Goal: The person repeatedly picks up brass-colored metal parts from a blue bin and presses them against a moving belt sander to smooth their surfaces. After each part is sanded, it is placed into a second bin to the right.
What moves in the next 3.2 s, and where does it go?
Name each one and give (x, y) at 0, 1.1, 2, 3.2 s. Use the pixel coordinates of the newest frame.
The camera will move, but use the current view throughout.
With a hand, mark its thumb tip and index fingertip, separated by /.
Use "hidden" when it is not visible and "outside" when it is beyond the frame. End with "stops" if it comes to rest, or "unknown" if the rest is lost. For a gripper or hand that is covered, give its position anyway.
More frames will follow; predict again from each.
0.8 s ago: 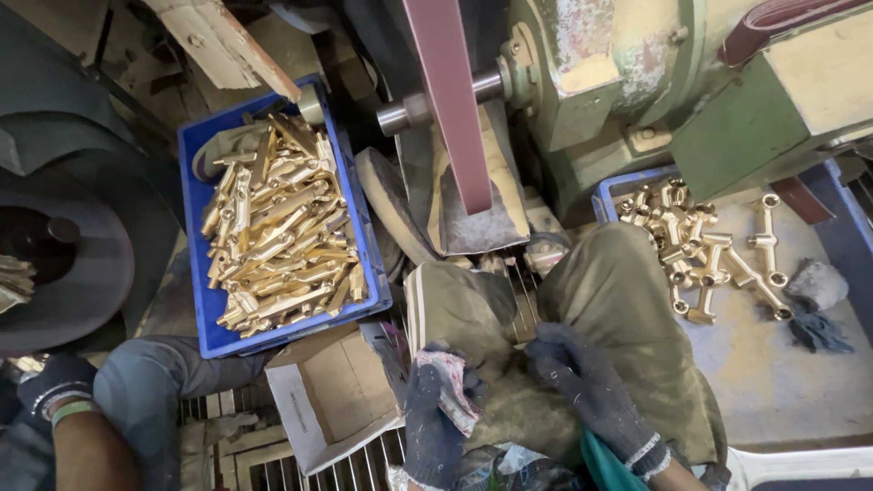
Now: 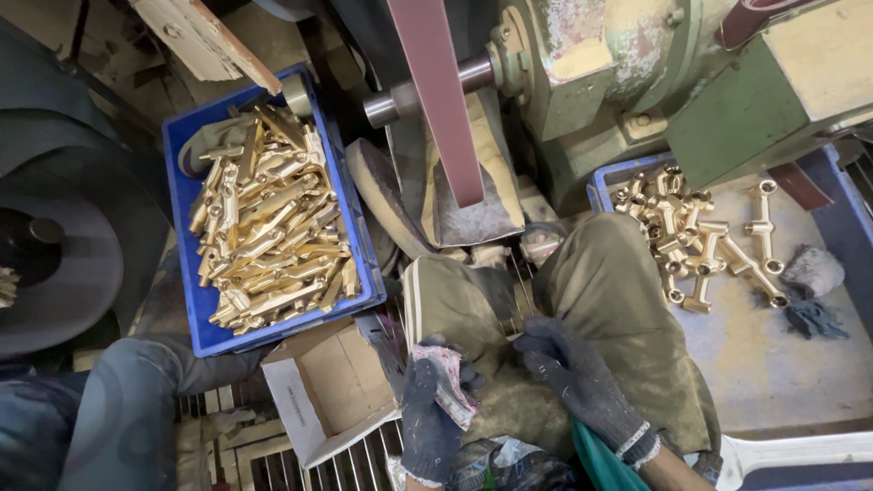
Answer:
pink and white cloth rag: (449, 381) (442, 406) (434, 406) (434, 394)
left hand: (418, 366)/(433, 344) (418, 395)/(433, 375) (403, 398)/(421, 370) (406, 380)/(426, 367)

